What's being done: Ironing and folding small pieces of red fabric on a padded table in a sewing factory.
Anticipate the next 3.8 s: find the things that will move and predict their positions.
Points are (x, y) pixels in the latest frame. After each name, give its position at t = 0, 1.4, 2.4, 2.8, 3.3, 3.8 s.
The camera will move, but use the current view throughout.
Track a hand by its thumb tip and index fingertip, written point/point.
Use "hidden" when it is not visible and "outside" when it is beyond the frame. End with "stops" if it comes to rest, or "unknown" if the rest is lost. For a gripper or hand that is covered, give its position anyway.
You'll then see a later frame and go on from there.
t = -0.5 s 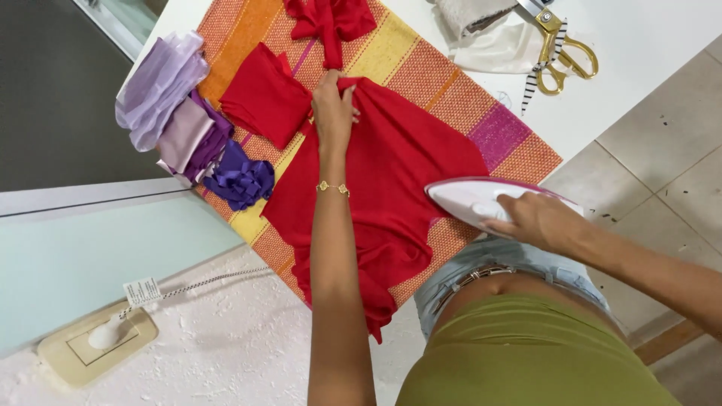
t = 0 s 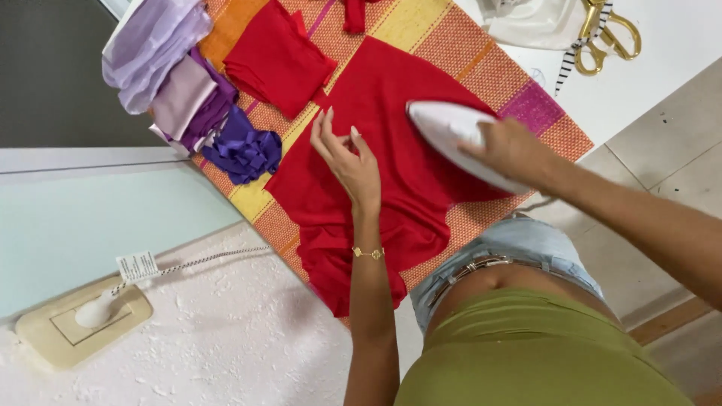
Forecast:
white and magenta iron: (472, 143) (481, 127) (553, 160) outside outside hidden
left hand: (353, 132)/(330, 109) (334, 153)/(313, 140) (424, 124)/(401, 101) (508, 130)/(477, 97) (302, 207)/(272, 216) (315, 194)/(313, 200)
right hand: (454, 159)/(480, 156) (466, 132)/(498, 135) (543, 158)/(561, 163) outside outside unknown

